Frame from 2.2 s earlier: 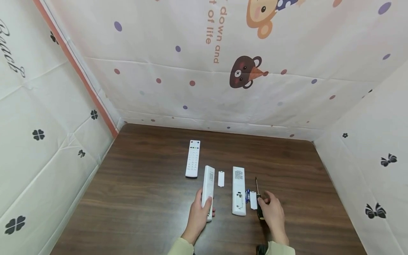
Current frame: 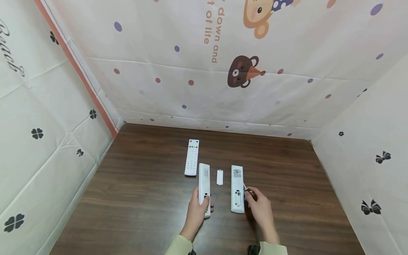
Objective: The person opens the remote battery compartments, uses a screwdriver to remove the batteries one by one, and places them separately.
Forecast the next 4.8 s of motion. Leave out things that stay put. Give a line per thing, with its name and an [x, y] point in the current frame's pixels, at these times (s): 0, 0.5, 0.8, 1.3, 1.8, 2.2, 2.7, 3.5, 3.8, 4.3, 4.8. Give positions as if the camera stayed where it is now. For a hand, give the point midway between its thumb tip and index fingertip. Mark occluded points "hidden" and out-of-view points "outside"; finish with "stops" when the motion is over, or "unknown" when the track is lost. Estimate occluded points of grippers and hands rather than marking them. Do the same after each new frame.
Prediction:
black and yellow screwdriver: [251, 193] [235, 193] [228, 198] [226, 200] [224, 194] [218, 188] [218, 190] [206, 197] [211, 197] [211, 194] [207, 195]
white remote control: [205, 190] [198, 177] [195, 169] [200, 167] [210, 171] [189, 161] [196, 167] [184, 163] [182, 162] [191, 165] [192, 165]
blue battery: hidden [200, 184] [197, 179] [201, 179] [198, 181] [195, 182] [192, 184] [187, 179] [184, 178] hidden hidden
left hand: [207, 193] [203, 181] [201, 173] [204, 172] [211, 177] [191, 163] [193, 168] [186, 164] [183, 164] [192, 166] [194, 167]
right hand: [249, 192] [233, 194] [228, 199] [225, 202] [224, 198] [216, 191] [216, 195] [204, 199] [208, 199] stops

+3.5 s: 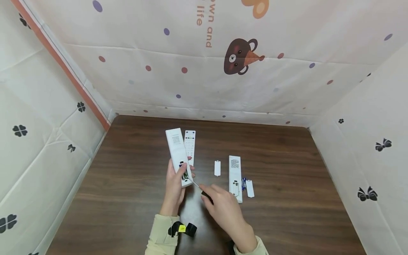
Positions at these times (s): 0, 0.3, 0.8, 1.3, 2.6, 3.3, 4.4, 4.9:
black and yellow screwdriver: [203, 192] [208, 192] [207, 189] [204, 190] [214, 184] [213, 184] [218, 185] [218, 186]
white remote control: [179, 157] [177, 156] [187, 160] [187, 159] [189, 168] [194, 170] [198, 173] [198, 173]
green battery: [186, 174] [183, 171] [188, 176] hidden [191, 181] [194, 186] [196, 191] [195, 192]
blue battery: [182, 175] [180, 173] hidden hidden [188, 180] [191, 185] [193, 189] [195, 185]
left hand: [182, 159] [178, 158] [188, 161] [190, 162] [190, 168] [196, 170] [201, 174] [199, 174]
right hand: [201, 194] [205, 194] [208, 195] [205, 194] [213, 186] stops

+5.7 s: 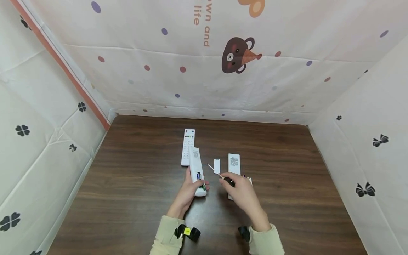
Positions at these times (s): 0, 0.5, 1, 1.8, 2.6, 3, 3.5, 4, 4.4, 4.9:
black and yellow screwdriver: [224, 178] [232, 179] [243, 179] [240, 179] [240, 179] [241, 179] [247, 177] [258, 178] [261, 182] [260, 184]
white remote control: [197, 171] [207, 165] [217, 161] [217, 159] [209, 164] [211, 165] stops
green battery: [203, 187] hidden hidden hidden [224, 185] stops
blue battery: [199, 177] hidden hidden hidden [225, 175] stops
left hand: [200, 174] [208, 170] [217, 165] [219, 164] [208, 164] [209, 166] [211, 168] [210, 172] [208, 176] [196, 179]
right hand: [221, 180] [229, 180] [238, 177] [237, 178] [238, 179] [239, 179] [247, 177] [260, 177] [263, 182] [263, 184]

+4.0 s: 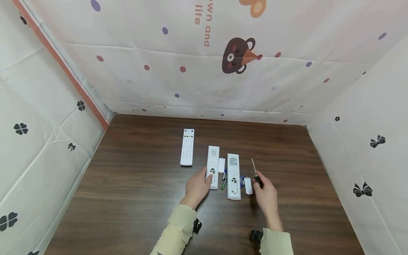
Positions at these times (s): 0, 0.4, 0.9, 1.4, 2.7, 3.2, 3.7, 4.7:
black and yellow screwdriver: [257, 178] [260, 182] [259, 184] stops
white remote control: [187, 147] [187, 147] [187, 147] [187, 147] [186, 151] [183, 161] [178, 165] [197, 170]
left hand: [209, 172] [207, 176] [195, 179] [184, 180] [193, 170] [184, 178] [177, 174] [200, 178]
right hand: [259, 177] [262, 182] [262, 184] [262, 184] [245, 178] unknown

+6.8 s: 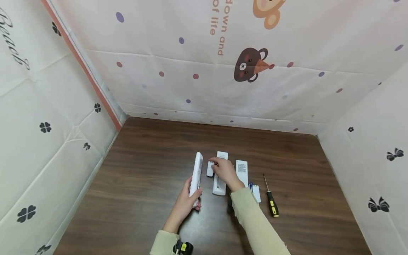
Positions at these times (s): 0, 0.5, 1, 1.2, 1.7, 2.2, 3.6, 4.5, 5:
black and yellow screwdriver: [270, 195] [270, 195] [270, 195] [270, 195] [270, 195] [269, 193] [240, 183] [220, 194] [214, 195]
white remote control: [196, 178] [192, 182] [191, 182] [191, 181] [191, 181] [191, 181] [193, 169] [195, 163] [187, 161]
left hand: [198, 184] [195, 186] [194, 186] [194, 186] [194, 185] [193, 184] [194, 175] [201, 176] [192, 172]
right hand: [211, 164] [209, 164] [209, 163] [213, 164] [243, 175] [274, 193] [243, 187] [223, 197] [214, 198]

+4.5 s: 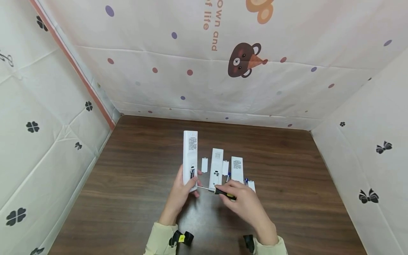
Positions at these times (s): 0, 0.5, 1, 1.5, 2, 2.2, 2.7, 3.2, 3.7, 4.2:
black and yellow screwdriver: [217, 191] [210, 192] [208, 192] [203, 192] [204, 190] [208, 190] [208, 190] [205, 188] [201, 190] [206, 183]
white remote control: [191, 161] [182, 158] [177, 159] [172, 161] [175, 162] [174, 162] [177, 162] [176, 162] [170, 162] [176, 162]
left hand: [196, 173] [188, 170] [186, 170] [181, 168] [181, 167] [178, 167] [186, 171] [185, 173] [180, 173] [184, 172]
right hand: [219, 194] [211, 195] [209, 195] [204, 195] [204, 194] [208, 193] [210, 191] [208, 191] [202, 193] [208, 186]

